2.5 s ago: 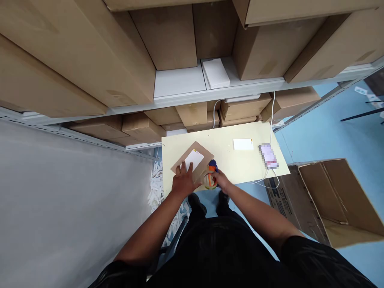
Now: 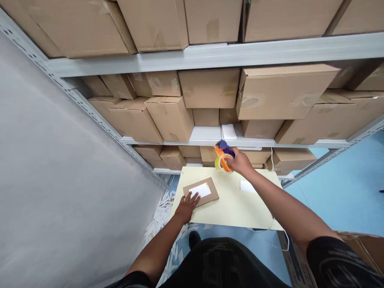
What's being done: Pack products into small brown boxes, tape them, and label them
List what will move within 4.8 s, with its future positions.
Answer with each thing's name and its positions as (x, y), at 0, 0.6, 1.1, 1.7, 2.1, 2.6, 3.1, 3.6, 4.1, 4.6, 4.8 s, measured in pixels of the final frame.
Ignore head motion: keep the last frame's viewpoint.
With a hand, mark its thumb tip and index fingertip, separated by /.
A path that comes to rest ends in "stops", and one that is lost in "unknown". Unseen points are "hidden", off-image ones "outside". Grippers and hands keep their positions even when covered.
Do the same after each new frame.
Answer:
blue and orange tape dispenser: (224, 157) (205, 131) stops
left hand: (189, 212)/(200, 197) (190, 217)/(196, 201) (187, 196)/(187, 193) (189, 193)/(188, 192) (197, 183)/(200, 182) (244, 185)/(244, 185) (244, 184)/(245, 186) (241, 183)/(242, 186) (254, 191)/(250, 187) stops
right hand: (227, 159)/(229, 153) (204, 133)/(209, 129) (210, 181)/(212, 186) (219, 194)/(217, 198) (230, 207)/(229, 215) (250, 206)/(248, 210) (259, 203)/(256, 206) (255, 199)/(253, 200) (253, 196)/(250, 190) (253, 197)/(252, 195) (252, 200)/(251, 199)

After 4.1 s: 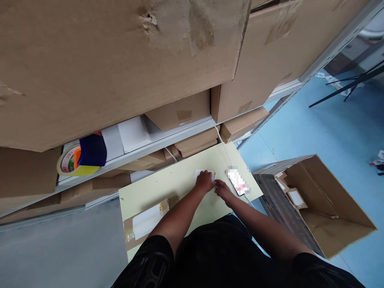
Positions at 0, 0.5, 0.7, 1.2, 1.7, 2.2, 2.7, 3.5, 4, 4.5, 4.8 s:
white adhesive label: (205, 174) (204, 175) (205, 175) (206, 177) (189, 174) (177, 176) (169, 194) (107, 271) (119, 262) (132, 251) (135, 250)
left hand: (216, 182)/(212, 178) (215, 184)/(211, 178) (213, 183)/(212, 181) (206, 180)/(204, 186) (186, 174)/(185, 176) (168, 175)/(171, 178) (154, 205)/(160, 205) outside outside outside outside
right hand: (216, 192)/(212, 182) (217, 191)/(216, 185) (217, 195)/(216, 191) (218, 197)/(216, 193) (199, 183)/(197, 172) (198, 181)/(195, 169) (162, 203)/(161, 196) outside outside outside outside

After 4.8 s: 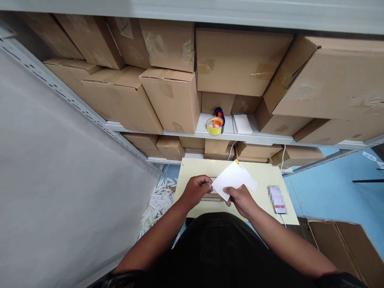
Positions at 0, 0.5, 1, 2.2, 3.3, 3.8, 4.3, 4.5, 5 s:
small brown cardboard parcel: (211, 194) (211, 194) (211, 194) (211, 194) (211, 194) (211, 188) (209, 189) (209, 191) (209, 187)
white adhesive label: (230, 180) (219, 182) (213, 183) (219, 180) (213, 186) (212, 184) (210, 188) (209, 189) (209, 185)
left hand: (211, 185)/(211, 188) (210, 185)/(210, 187) (210, 188)/(210, 191) (151, 205)/(146, 196) (204, 195)/(202, 199) (202, 187)/(200, 189) (200, 190)/(195, 187) (199, 192)/(196, 189) (199, 189)/(195, 185)
right hand: (223, 189)/(223, 186) (229, 181)/(236, 173) (214, 187)/(212, 191) (219, 177)/(219, 181) (225, 191)/(227, 196) (223, 186)/(223, 192) (221, 190)/(225, 186) (222, 194)/(222, 188) (225, 189)/(225, 184)

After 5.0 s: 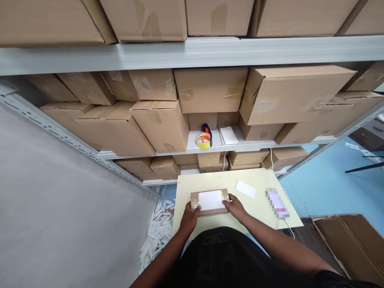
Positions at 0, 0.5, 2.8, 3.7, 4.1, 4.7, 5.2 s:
small brown cardboard parcel: (210, 202) (216, 191) (344, 257) (344, 257) hidden hidden hidden
white adhesive label: (211, 200) (213, 190) (355, 259) (355, 259) hidden hidden hidden
left hand: (199, 205)/(194, 201) (211, 191)/(207, 186) outside outside/(375, 257) outside outside outside
right hand: (224, 201)/(224, 195) (243, 186)/(240, 184) outside outside (369, 255)/(350, 249) (243, 270)/(238, 263) outside

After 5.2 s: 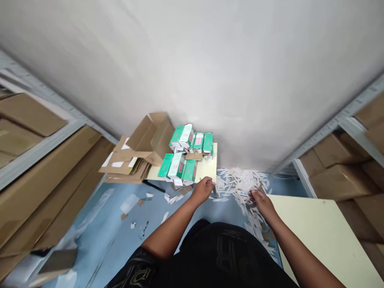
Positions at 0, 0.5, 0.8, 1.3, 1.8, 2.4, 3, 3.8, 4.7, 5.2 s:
green and white product box: (176, 166) (169, 162) (168, 162) (171, 161) (170, 159) (220, 178) (342, 253) (339, 224) (345, 245) (349, 247)
left hand: (214, 183)/(213, 181) (171, 173)/(169, 167) (172, 174)/(171, 168) (171, 169)/(172, 166) (167, 159)/(170, 159) (221, 178)/(222, 168) (338, 245)/(330, 233) (327, 221)/(341, 223) (336, 239)/(348, 243) (364, 248)/(362, 244)
right hand: (252, 191)/(249, 193) (196, 176)/(197, 180) (177, 168)/(179, 171) (176, 165)/(176, 168) (177, 160)/(178, 163) (222, 188)/(230, 179) (338, 275)/(347, 268) (323, 229)/(346, 224) (330, 251)/(352, 250) (330, 250)/(353, 249)

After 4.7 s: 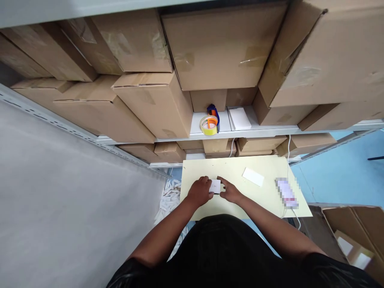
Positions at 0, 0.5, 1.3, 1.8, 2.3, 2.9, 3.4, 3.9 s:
white cylindrical bottle: hidden hidden hidden (213, 188) (216, 185) (209, 179) (225, 184) (224, 190)
left hand: (212, 194)/(213, 186) (214, 180)/(212, 177) (209, 187)/(212, 178) (211, 190)/(211, 186) (219, 189)/(213, 179) (200, 173)/(200, 164) (209, 167)/(208, 158) unknown
right hand: (220, 194)/(217, 177) (220, 195)/(216, 178) (217, 190)/(219, 175) (220, 193)/(219, 177) (217, 193)/(217, 178) (226, 193)/(225, 175) (234, 188)/(223, 188) (238, 196)/(227, 197)

